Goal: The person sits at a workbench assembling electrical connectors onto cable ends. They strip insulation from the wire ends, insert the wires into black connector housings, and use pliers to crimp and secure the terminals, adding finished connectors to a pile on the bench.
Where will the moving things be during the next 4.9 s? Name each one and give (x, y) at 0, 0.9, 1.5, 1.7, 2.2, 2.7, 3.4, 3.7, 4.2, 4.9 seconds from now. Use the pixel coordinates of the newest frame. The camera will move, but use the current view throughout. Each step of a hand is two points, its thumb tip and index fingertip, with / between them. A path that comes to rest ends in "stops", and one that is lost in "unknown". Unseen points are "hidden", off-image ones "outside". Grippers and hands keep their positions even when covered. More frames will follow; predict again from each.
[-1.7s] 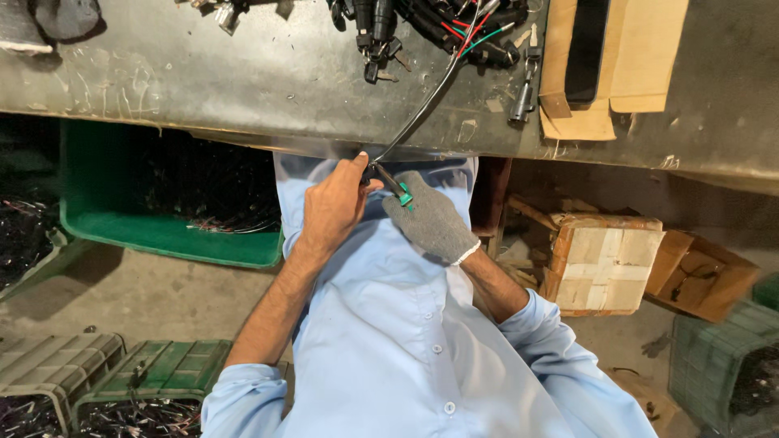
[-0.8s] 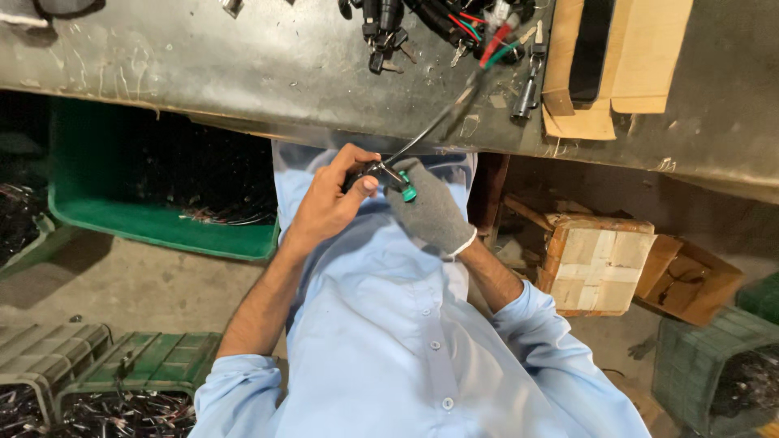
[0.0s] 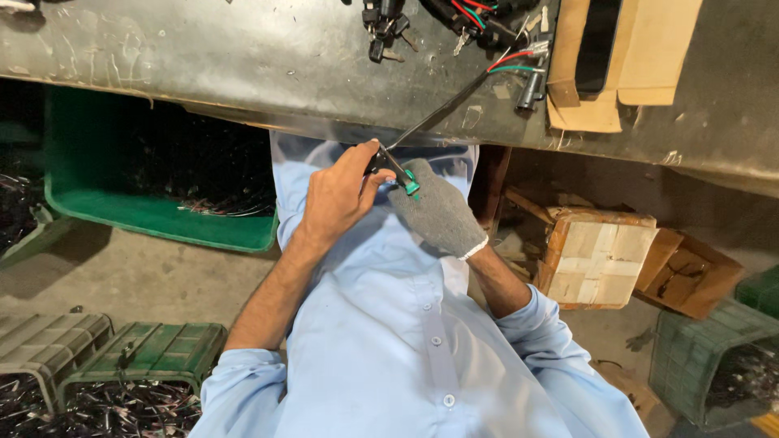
green-handled pliers: (405, 179) (402, 171) (394, 168) (408, 136) (427, 89) (429, 88) (452, 92) (438, 87) stops
black ignition switch with cable: (414, 128) (423, 112) (386, 110) (220, 140) hidden hidden hidden hidden hidden hidden
black ignition switch with cable: hidden hidden hidden hidden hidden hidden outside (426, 37) (412, 105) (414, 93)
left hand: (392, 172)/(374, 142) (387, 163)/(369, 137) (369, 150)/(341, 120) (287, 138)/(255, 125) (231, 88)/(180, 68) outside outside (434, 34)/(449, 39) outside (339, 92)/(327, 74)
right hand: (394, 194)/(409, 177) (390, 189)/(399, 171) (377, 180)/(392, 161) (390, 152)/(410, 131) (396, 106)/(426, 58) (398, 101)/(433, 58) (451, 72)/(515, 23) (424, 82)/(440, 47) (443, 177)/(422, 162) (432, 162)/(427, 156)

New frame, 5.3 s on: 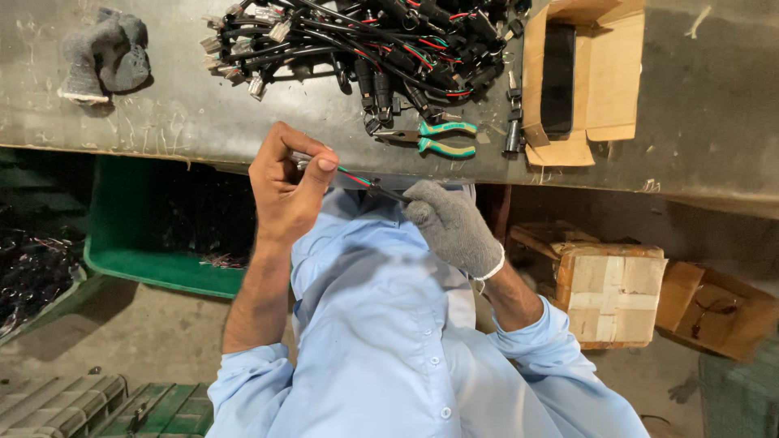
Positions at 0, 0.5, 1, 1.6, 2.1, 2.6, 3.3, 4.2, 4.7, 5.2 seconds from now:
green-handled pliers: (428, 137) (428, 137) (428, 137) (428, 137) (428, 137) (428, 137) (428, 137) (423, 137) (415, 221) (411, 222)
black ignition switch with cable: (383, 191) (337, 194) (398, 172) (453, 194) (454, 206) (458, 191) (455, 188) (426, 159) (427, 180) (431, 178)
left hand: (332, 153)/(318, 155) (298, 153)/(281, 162) (291, 180)/(271, 117) (380, 210)/(378, 197) (388, 214)/(381, 198) (395, 218)/(398, 200) (411, 223)/(413, 204) (377, 196)/(386, 187) (394, 228)/(383, 206) (392, 229)/(391, 215)
right hand: (408, 203)/(406, 200) (393, 217)/(387, 194) (397, 195)/(387, 196) (406, 208)/(400, 192) (401, 212)/(400, 193) (404, 219)/(410, 200) (414, 217)/(419, 205) (418, 161)/(429, 143) (406, 229)/(414, 213) (408, 228)/(403, 206)

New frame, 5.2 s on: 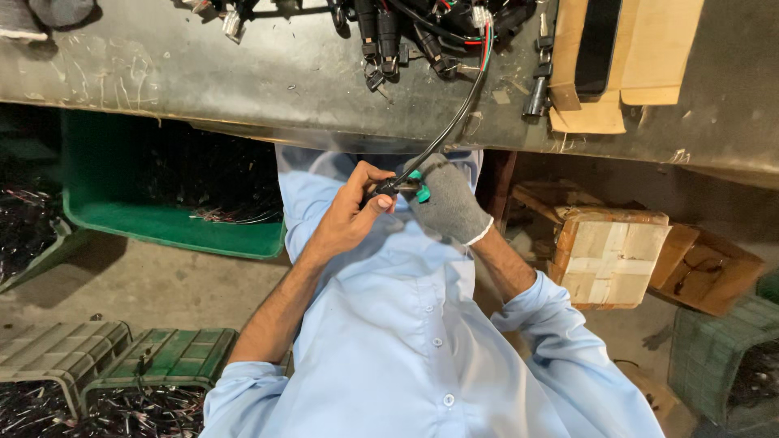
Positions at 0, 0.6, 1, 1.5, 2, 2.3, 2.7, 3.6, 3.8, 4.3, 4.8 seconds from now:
green-handled pliers: (413, 186) (410, 190) (408, 194) (404, 191) (403, 189) (400, 188) (395, 178) (408, 169) (426, 120) (436, 100) (438, 103)
black ignition switch with cable: (438, 139) (431, 133) (433, 127) (431, 126) (429, 128) (431, 128) (428, 126) (340, 141) (190, 139) hidden hidden
left hand: (393, 196)/(392, 178) (394, 185)/(377, 160) (392, 185)/(376, 157) (390, 182)/(374, 154) (387, 175)/(377, 148) (383, 169)/(376, 141) (379, 165)/(374, 140) (335, 191)/(302, 160) (263, 146)/(207, 139) (380, 58)/(398, 22) (382, 82)/(398, 68)
right hand: (409, 193)/(405, 168) (404, 207)/(417, 190) (398, 208)/(415, 197) (394, 203)/(409, 194) (390, 199)/(406, 193) (384, 196)/(400, 191) (384, 194)/(397, 181) (397, 179)/(405, 155) (409, 137)/(429, 101) (426, 105)/(451, 94) (450, 135)/(488, 98)

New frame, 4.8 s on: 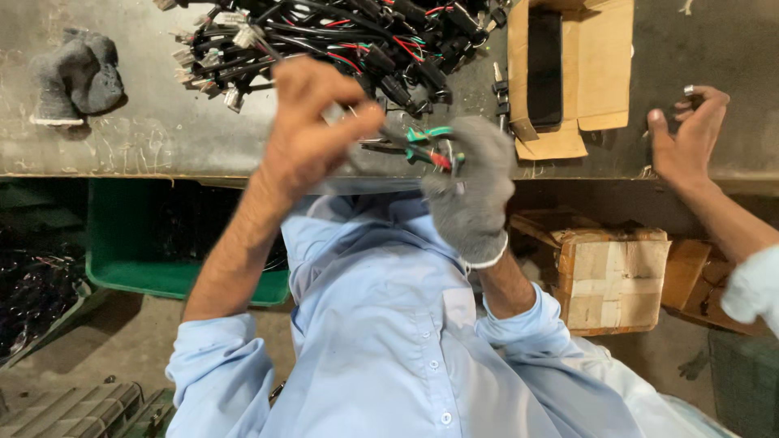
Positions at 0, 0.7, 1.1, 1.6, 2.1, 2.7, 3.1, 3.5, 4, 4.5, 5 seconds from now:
green-handled pliers: (415, 145) (415, 145) (415, 145) (415, 145) (415, 145) (415, 145) (415, 145) (415, 145) (415, 140) (403, 220) (402, 218)
black ignition switch with cable: (383, 130) (375, 203) (372, 221) (366, 221) (435, 167) (459, 197) (448, 180) (431, 174) (410, 154) (419, 180) (422, 186)
left hand: (361, 131)/(372, 118) (347, 207)/(327, 177) (349, 216)/(335, 210) (339, 209)/(324, 210) (389, 222)/(389, 203) (391, 219)/(390, 200) (398, 214)/(402, 197) (395, 211)/(398, 196) (365, 196)/(369, 184) (385, 222)/(374, 204) (383, 219)/(384, 207)
right hand: (425, 170)/(452, 136) (416, 211)/(417, 202) (386, 232)/(386, 218) (374, 237)/(369, 217) (404, 196)/(401, 193) (398, 218)/(401, 199) (398, 222)/(403, 207) (386, 213)/(389, 198) (395, 198)/(407, 162) (390, 224)/(395, 209) (390, 224)/(386, 209)

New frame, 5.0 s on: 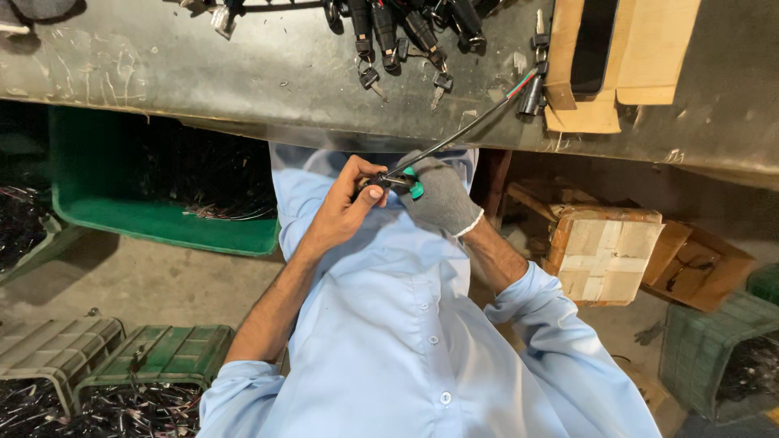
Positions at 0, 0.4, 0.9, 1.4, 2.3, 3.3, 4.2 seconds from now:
green-handled pliers: (407, 181) (403, 191) (399, 189) (397, 185) (406, 184) (423, 99) (429, 99)
black ignition switch with cable: (432, 148) (418, 130) (414, 130) (416, 129) (427, 143) hidden hidden
left hand: (386, 181)/(388, 168) (386, 177)/(369, 152) (385, 176)/(366, 151) (382, 176)/(371, 146) (387, 184)/(377, 152) (288, 50)/(284, 39) (343, 26)/(373, 12)
right hand: (392, 186)/(389, 169) (390, 205)/(406, 187) (388, 203)/(402, 186) (386, 198)/(400, 178) (389, 191)/(407, 181) (395, 110)/(418, 74) (426, 94)/(470, 32)

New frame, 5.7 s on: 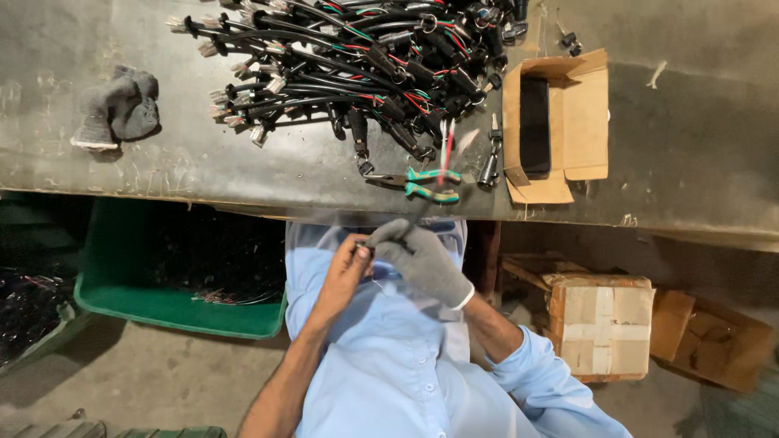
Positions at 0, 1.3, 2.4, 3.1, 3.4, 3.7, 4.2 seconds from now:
green-handled pliers: (414, 184) (411, 182) (423, 249) (438, 162) stops
black ignition switch with cable: (411, 223) (391, 280) (408, 293) (419, 249) (416, 251) (426, 248) (450, 219)
left hand: (371, 238)/(382, 235) (379, 240)/(378, 204) (376, 254)/(389, 254) (380, 247)/(383, 223) (379, 253)/(383, 229) (380, 252)/(378, 230) (392, 252)/(395, 230)
right hand: (379, 246)/(375, 241) (398, 226)/(423, 168) (410, 265)/(420, 244) (439, 205)/(454, 172) (429, 257)/(404, 249) (443, 245)/(440, 239) (411, 245)/(419, 229)

